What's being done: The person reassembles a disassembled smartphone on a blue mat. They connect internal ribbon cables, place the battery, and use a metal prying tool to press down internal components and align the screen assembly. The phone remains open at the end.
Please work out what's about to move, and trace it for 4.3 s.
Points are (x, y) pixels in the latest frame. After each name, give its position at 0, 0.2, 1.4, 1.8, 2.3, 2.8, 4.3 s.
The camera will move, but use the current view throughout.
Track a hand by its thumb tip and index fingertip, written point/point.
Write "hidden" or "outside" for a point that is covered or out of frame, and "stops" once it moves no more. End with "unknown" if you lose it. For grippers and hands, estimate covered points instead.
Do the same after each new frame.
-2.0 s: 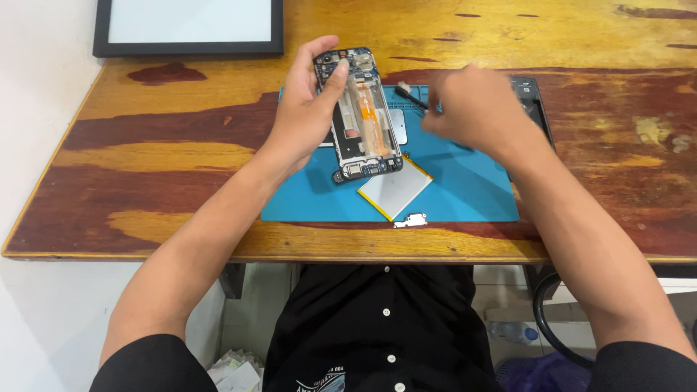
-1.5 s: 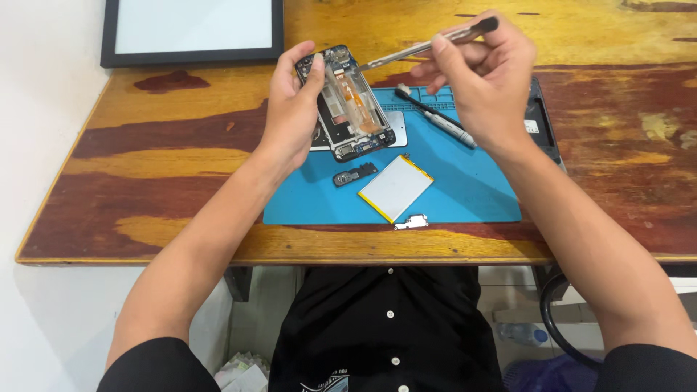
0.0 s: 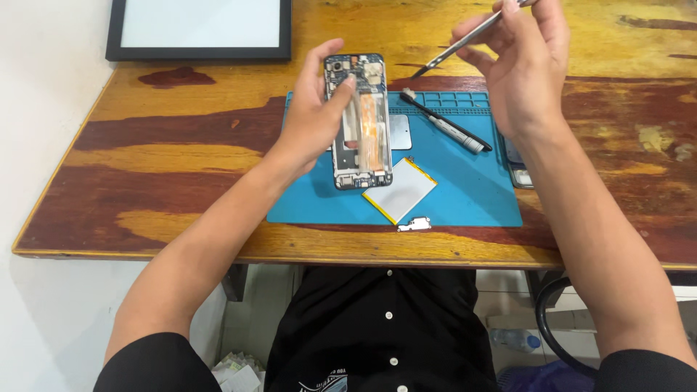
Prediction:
open smartphone chassis: (359, 122) (373, 128) (377, 132) (386, 128) (381, 136) (383, 149) (379, 141)
metal prying tool: (470, 36) (471, 60) (443, 77) (444, 77) (439, 85) (430, 76) (425, 82)
left hand: (354, 81)/(344, 44) (374, 92)/(364, 47) (381, 99)/(385, 88) (384, 95)/(384, 70) (381, 89)/(388, 87) (387, 101)/(392, 94) (383, 93)/(391, 91)
right hand: (512, 6)/(507, 9) (461, 34)/(448, 35) (403, 87)/(410, 98) (409, 83)/(416, 93) (401, 91)/(403, 96) (397, 95)/(399, 98) (395, 95)/(390, 89)

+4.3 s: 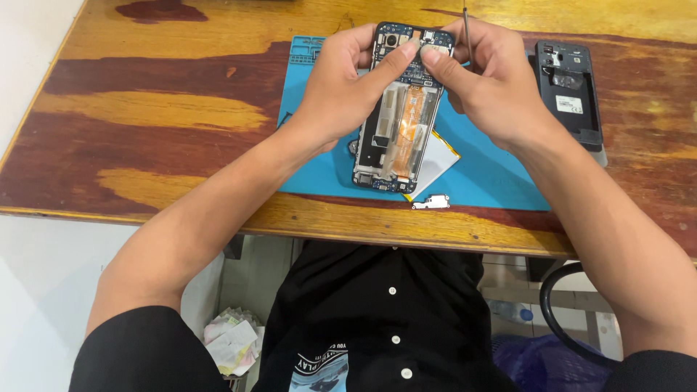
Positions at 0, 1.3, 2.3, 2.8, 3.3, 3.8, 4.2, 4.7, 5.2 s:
open smartphone chassis: (401, 109) (405, 86) (395, 104) (399, 94) (401, 94) (400, 97) (348, 36) (318, 7) (332, 8)
metal prying tool: (468, 38) (484, 29) (471, 22) (449, 46) (459, 44) (459, 44) (454, 60) (455, 92) (459, 66)
left hand: (414, 49)/(421, 49) (416, 61)/(419, 48) (415, 57)/(418, 47) (404, 38)/(414, 27) (407, 44)/(415, 32) (411, 41)/(417, 30) outside outside outside
right hand: (426, 54)/(420, 46) (439, 38)/(438, 42) (455, 19)/(450, 75) (411, 70)/(407, 50) (413, 71)/(411, 48) (418, 70)/(414, 56) (449, 33)/(448, 63) (443, 102)/(453, 93) (441, 68)/(446, 73)

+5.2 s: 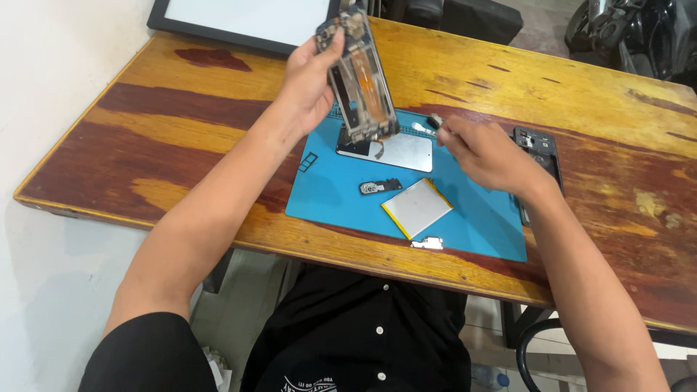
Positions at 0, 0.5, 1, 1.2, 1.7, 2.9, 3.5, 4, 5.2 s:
open smartphone chassis: (358, 78) (362, 69) (366, 80) (371, 90) (372, 95) (383, 130) (387, 169) (377, 184) (383, 192)
metal prying tool: (454, 135) (415, 188) (405, 183) (401, 181) (460, 137) (432, 174) (467, 155) (403, 180) (390, 199)
white battery with yellow edges: (417, 208) (407, 211) (445, 205) (445, 205) (445, 205) (470, 199) (502, 191) hidden (486, 180)
small black speaker module: (380, 186) (380, 186) (380, 186) (377, 185) (436, 147) hidden (438, 144) stops
left hand: (342, 35)/(350, 37) (335, 31)/(343, 12) (349, 48)/(358, 30) (359, 61)/(366, 29) (361, 84)/(358, 60) (361, 116)/(376, 99) (332, 163)/(344, 161) (332, 181)/(339, 179) (331, 173)/(344, 160)
right hand: (440, 134)/(444, 138) (410, 249)/(391, 187) (396, 200)/(393, 159) (383, 198)/(387, 178) (439, 163)/(455, 152) (424, 225)/(408, 179) (456, 199)/(453, 163) (381, 219)/(379, 159) (360, 225)/(390, 167)

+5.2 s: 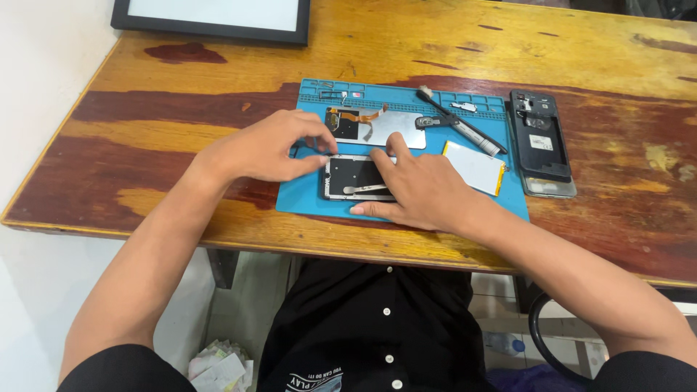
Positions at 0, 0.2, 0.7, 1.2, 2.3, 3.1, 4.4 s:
metal prying tool: (383, 186) (384, 183) (388, 139) (385, 155) (376, 147) (380, 148) (378, 154)
left hand: (319, 165)/(332, 150) (328, 183)/(334, 152) (353, 106)/(345, 80) (348, 134)/(355, 124) (307, 150)/(267, 133) (320, 159)/(280, 133) (319, 160)/(276, 138)
right hand: (355, 216)/(382, 153) (356, 212)/(378, 150) (381, 146)/(378, 141) (382, 163)/(379, 154) (385, 151)/(372, 146) (390, 151)/(377, 150) (386, 163)/(371, 153)

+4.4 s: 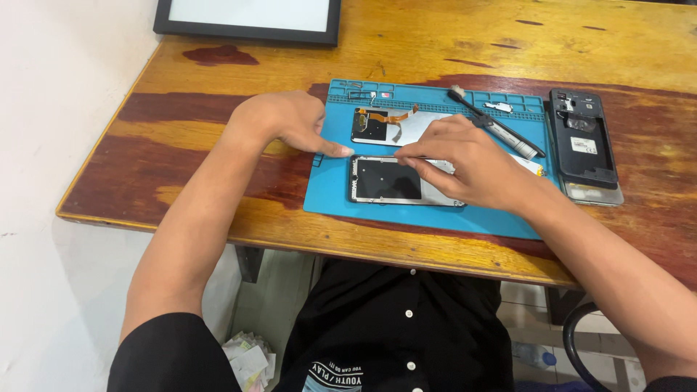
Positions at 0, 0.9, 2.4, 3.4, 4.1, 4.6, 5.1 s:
metal prying tool: (405, 158) (405, 154) (402, 159) (403, 160) (408, 160) (416, 157) (429, 151)
left hand: (344, 162)/(303, 140) (340, 163)/(301, 142) (374, 168)/(378, 156) (350, 177)/(328, 127) stops
right hand: (413, 167)/(398, 157) (420, 160)/(413, 144) (396, 171)/(392, 151) (401, 170)/(392, 156) (406, 170)/(402, 155) (411, 171)/(404, 158) (418, 164)/(416, 157)

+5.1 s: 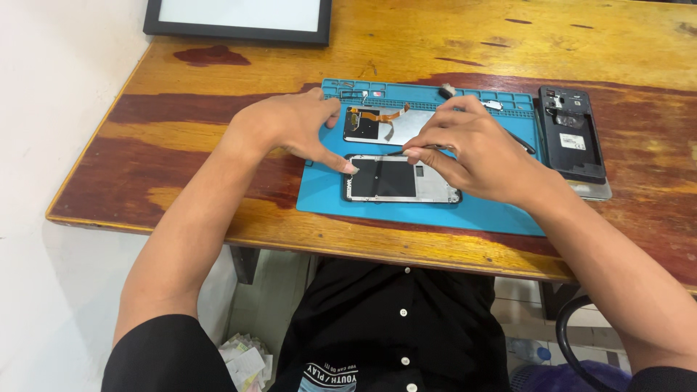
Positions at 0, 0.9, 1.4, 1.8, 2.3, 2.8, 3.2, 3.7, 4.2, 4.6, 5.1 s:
metal prying tool: (423, 148) (438, 145) (448, 141) (455, 139) (457, 136) (468, 130) (476, 128) (478, 121) (478, 122) (478, 127) (466, 139)
left hand: (344, 177)/(324, 126) (344, 179)/(324, 126) (345, 178)/(323, 126) (344, 179)/(325, 126) (344, 178)/(324, 126) (342, 178)/(324, 126) (341, 180)/(322, 125) (342, 180)/(325, 125) (370, 211)/(378, 146) (368, 210)/(376, 154) (367, 212)/(368, 154)
right hand: (411, 161)/(410, 154) (431, 151)/(431, 149) (446, 142)/(442, 138) (453, 140)/(448, 137) (455, 138)/(450, 135) (455, 135)/(463, 136) (461, 128)/(481, 141) (462, 119)/(475, 127) (461, 121)/(478, 133) (458, 129)/(483, 146) (444, 133)/(465, 149)

